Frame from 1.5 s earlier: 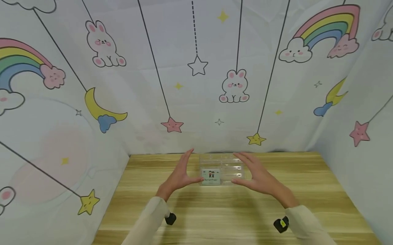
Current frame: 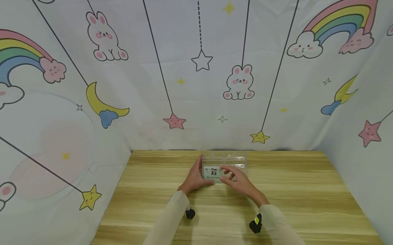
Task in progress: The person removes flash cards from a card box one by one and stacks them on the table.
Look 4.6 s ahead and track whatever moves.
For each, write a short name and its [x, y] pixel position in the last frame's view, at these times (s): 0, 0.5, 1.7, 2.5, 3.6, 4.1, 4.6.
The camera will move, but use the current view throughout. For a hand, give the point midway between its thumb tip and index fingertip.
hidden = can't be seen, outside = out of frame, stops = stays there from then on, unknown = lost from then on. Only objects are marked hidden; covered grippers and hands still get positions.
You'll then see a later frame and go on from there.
pale green "brother" flash card: [212, 174] [213, 174] [212, 175] [225, 174] [235, 200] stops
right hand: [216, 172] [216, 172] [215, 173] [224, 168] [234, 195] stops

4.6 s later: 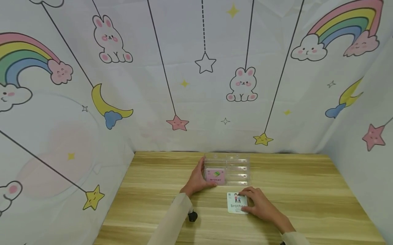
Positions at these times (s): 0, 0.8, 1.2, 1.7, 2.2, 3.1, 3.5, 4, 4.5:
pink "eraser" flash card: [216, 176] [216, 176] [216, 176] [216, 176] [215, 176] [215, 175] [218, 173] [228, 173] [238, 179]
right hand: [235, 199] [231, 189] [223, 179] [220, 174] [219, 175] [215, 173] [218, 170] [226, 168] [236, 175]

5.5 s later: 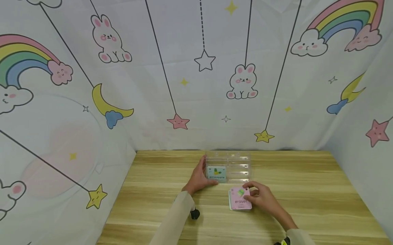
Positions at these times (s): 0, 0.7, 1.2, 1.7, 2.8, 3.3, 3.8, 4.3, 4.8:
right hand: [239, 191] [239, 193] [240, 196] [238, 194] [236, 193] [229, 180] [222, 173] stops

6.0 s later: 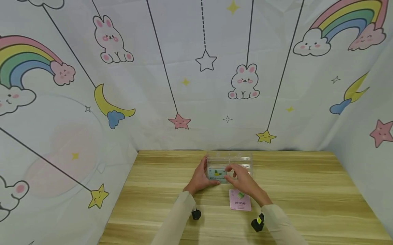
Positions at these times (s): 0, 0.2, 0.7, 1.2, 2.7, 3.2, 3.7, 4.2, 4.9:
light teal "pineapple" flash card: [217, 174] [217, 174] [217, 174] [217, 174] [225, 172] [233, 176] [240, 183] [242, 194] [241, 198]
right hand: [221, 173] [220, 173] [220, 172] [219, 173] [223, 167] [230, 170] [238, 177] [240, 187] [240, 191]

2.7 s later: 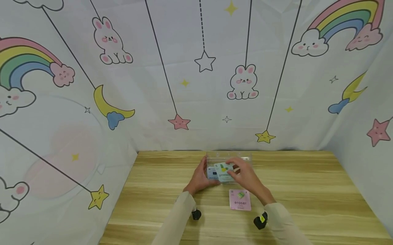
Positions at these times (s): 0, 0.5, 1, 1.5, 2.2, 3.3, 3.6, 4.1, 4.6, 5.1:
light teal "pineapple" flash card: [225, 172] [232, 176] [240, 183] [242, 194] [241, 198] [241, 200] stops
right hand: [222, 167] [230, 170] [237, 177] [240, 186] [240, 191] [240, 194] [239, 194] [239, 194] [236, 185] [224, 176]

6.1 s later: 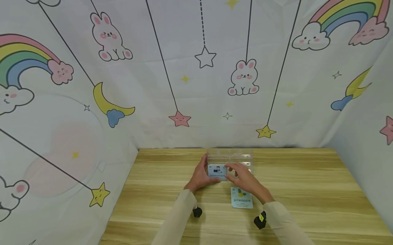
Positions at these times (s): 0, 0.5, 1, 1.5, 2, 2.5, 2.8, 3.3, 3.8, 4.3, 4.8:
light blue flash card with a person at a desk: [217, 171] [218, 172] [218, 172] [218, 172] [217, 172] [217, 172] [217, 172] [223, 170] [230, 170] [237, 175] [242, 183]
right hand: [221, 170] [221, 171] [220, 170] [220, 170] [220, 170] [218, 171] [218, 169] [221, 165] [227, 164] [235, 169] [241, 177]

